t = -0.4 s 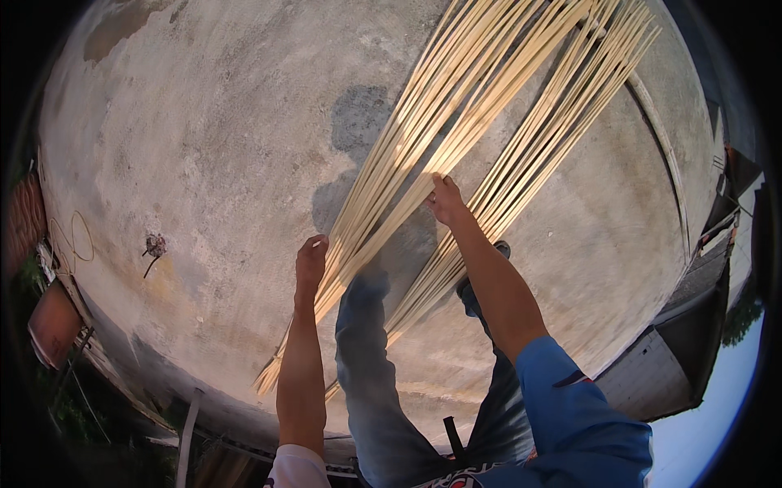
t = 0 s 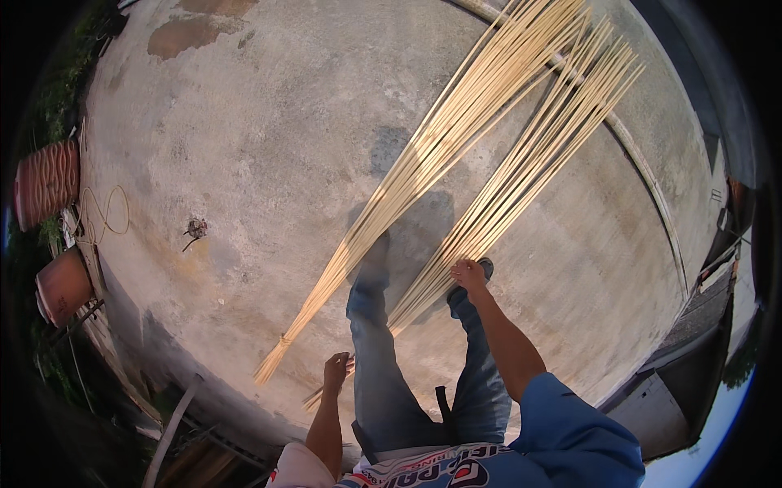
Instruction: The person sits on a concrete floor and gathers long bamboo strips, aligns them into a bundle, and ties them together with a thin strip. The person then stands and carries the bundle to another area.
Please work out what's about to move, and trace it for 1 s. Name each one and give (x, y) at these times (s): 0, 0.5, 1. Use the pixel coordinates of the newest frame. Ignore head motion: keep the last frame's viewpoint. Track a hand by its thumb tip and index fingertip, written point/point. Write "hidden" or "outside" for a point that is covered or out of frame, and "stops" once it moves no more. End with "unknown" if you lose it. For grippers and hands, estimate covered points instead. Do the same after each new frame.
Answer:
left hand: (345, 352)/(349, 354) (404, 430)/(408, 426) (376, 407)/(377, 403)
right hand: (459, 257)/(454, 260) (554, 250)/(547, 251) (539, 316)/(536, 316)

